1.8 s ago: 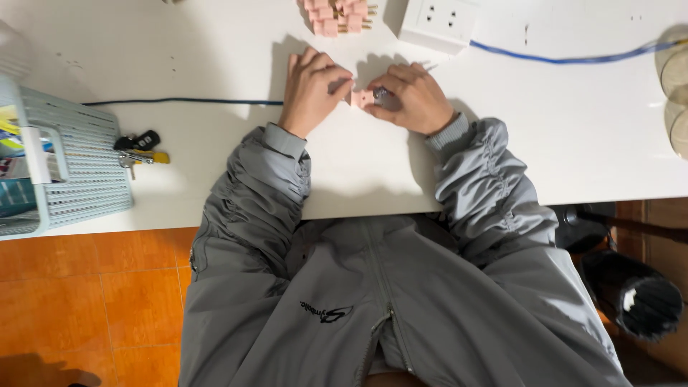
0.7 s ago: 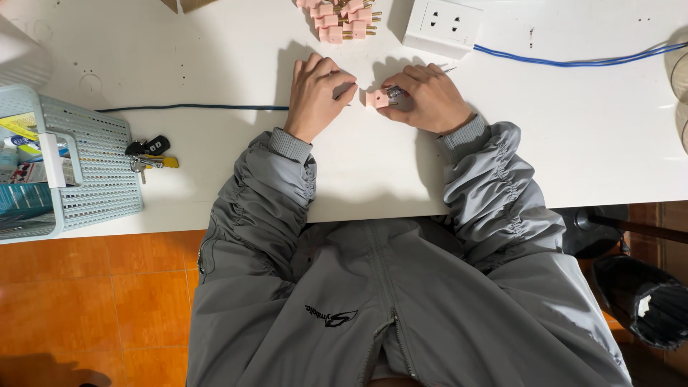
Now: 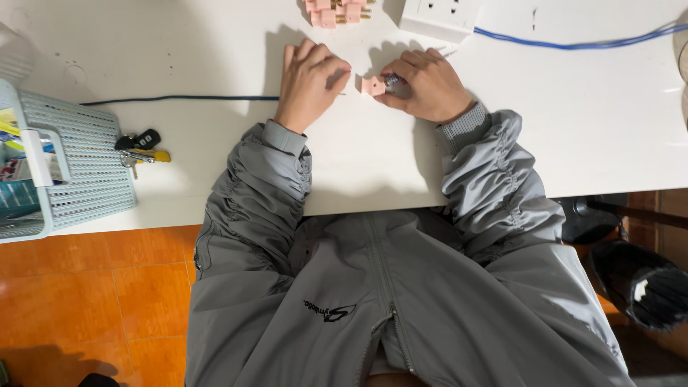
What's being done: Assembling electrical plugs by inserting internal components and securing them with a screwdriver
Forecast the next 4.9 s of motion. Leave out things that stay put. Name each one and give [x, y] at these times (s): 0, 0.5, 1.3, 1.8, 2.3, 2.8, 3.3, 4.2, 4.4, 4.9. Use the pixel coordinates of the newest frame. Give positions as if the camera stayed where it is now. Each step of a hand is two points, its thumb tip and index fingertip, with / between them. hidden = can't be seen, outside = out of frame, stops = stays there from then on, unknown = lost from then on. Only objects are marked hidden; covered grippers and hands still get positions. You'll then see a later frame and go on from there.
pink two-pin plug: [373, 85] [373, 84] [371, 84] [370, 86] [366, 75] [355, 59] [293, 10] [329, 28] [332, 28] [356, 43]
clear-handled screwdriver: [404, 77] [405, 75] [402, 76] [399, 74] [399, 70] [391, 59] [374, 63] [366, 65] [370, 62] [387, 58]
left hand: [349, 74]/[344, 70] [347, 69]/[346, 74] [355, 77]/[352, 73] [365, 85]/[363, 72] [363, 76]/[366, 62] [350, 61]/[357, 50] [295, 25]/[291, 9] [329, 41]/[325, 26] [333, 43]/[329, 28] [359, 54]/[363, 44]
right hand: [377, 98]/[385, 75] [378, 96]/[384, 72] [376, 94]/[384, 74] [372, 95]/[378, 74] [368, 89]/[373, 62] [356, 78]/[368, 37] [352, 67]/[354, 52] [349, 69]/[349, 65] [356, 70]/[354, 61] [369, 55]/[363, 51]

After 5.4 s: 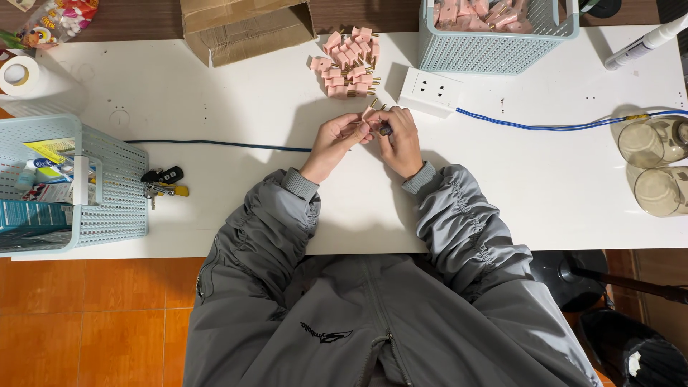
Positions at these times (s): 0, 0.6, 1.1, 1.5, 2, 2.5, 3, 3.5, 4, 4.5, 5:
pink two-pin plug: [369, 114] [367, 113] [367, 113] [367, 113] [368, 113] [348, 100] [334, 90] [339, 92] stops
clear-handled screwdriver: [387, 128] [388, 126] [387, 126] [388, 127] [393, 124] [401, 113] [390, 102] [381, 113] stops
left hand: [371, 124]/[375, 116] [363, 118]/[371, 113] [364, 118]/[371, 113] [363, 118]/[370, 112] [364, 118]/[370, 110] [340, 102]/[348, 97] [325, 94]/[333, 90] [332, 97]/[339, 91] stops
right hand: [372, 125]/[371, 120] [373, 121]/[371, 116] [372, 121]/[371, 118] [372, 121]/[372, 117] [370, 119]/[373, 114] [398, 107]/[391, 93] [388, 109]/[395, 100] [379, 118]/[384, 109] [376, 120]/[379, 112] stops

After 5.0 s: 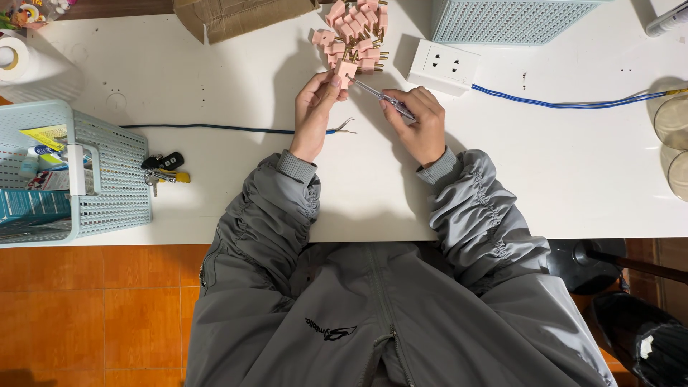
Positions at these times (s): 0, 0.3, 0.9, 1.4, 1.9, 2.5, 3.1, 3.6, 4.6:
left hand: [337, 79]/[341, 72] [335, 78]/[343, 75] [342, 83]/[344, 73] [356, 90]/[347, 79] stops

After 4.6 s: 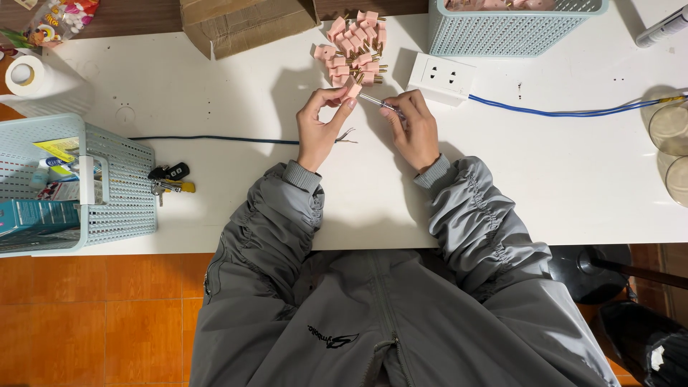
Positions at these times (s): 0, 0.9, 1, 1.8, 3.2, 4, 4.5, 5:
pink two-pin plug: [354, 90] [349, 87] [350, 89] [338, 83] hidden hidden hidden hidden
left hand: [354, 101]/[345, 89] [349, 97]/[344, 90] [348, 98]/[345, 91] [341, 94]/[324, 77] [255, 88]/[230, 68] [253, 89]/[230, 74] [280, 87]/[274, 70] [363, 147]/[357, 137]
right hand: [383, 108]/[386, 105] [378, 114]/[381, 108] [378, 112]/[379, 113] [386, 108]/[391, 102] [251, 28]/[264, 33] unknown

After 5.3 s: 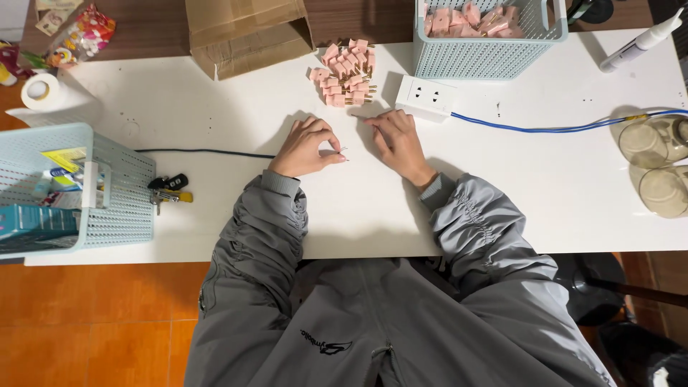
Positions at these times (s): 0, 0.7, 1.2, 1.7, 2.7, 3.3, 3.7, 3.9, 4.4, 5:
left hand: [340, 160]/[335, 151] [341, 136]/[344, 126] [348, 136]/[349, 134] [351, 137]/[349, 138] [352, 139]/[352, 139] [349, 137]/[350, 136] [347, 133]/[349, 134] [347, 134]/[346, 138] [352, 144]/[353, 148] [349, 144]/[349, 147]
right hand: [375, 129]/[365, 124] [356, 140]/[359, 128] [356, 139]/[360, 135] [357, 142]/[358, 138] [358, 142]/[360, 137] [360, 139]/[362, 136] [366, 131]/[368, 128] [370, 126]/[367, 119] [362, 137]/[361, 134] [360, 137]/[362, 135]

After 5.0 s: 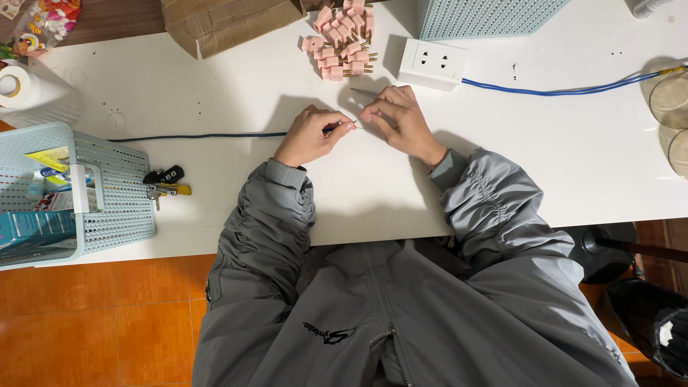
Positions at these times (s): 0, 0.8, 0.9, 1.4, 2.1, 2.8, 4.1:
clear-handled screwdriver: [374, 94] [396, 84] [397, 84] [426, 78] [414, 81] [395, 97] [382, 108]
dark blue cable with stripped end: [233, 134] [214, 120] stops
pink two-pin plug: [333, 73] [338, 74] [337, 82] [357, 122] [362, 124] stops
left hand: [351, 125]/[351, 128] [342, 90]/[333, 71] [341, 91]/[335, 77] [358, 124]/[354, 122] [367, 140]/[364, 103] [372, 135]/[368, 121] [371, 135]/[362, 123]
right hand: [362, 117]/[364, 114] [394, 89]/[399, 84] [393, 87]/[400, 83] [409, 76]/[425, 72] [412, 85]/[439, 47] [389, 101]/[407, 70] [379, 114]/[383, 88]

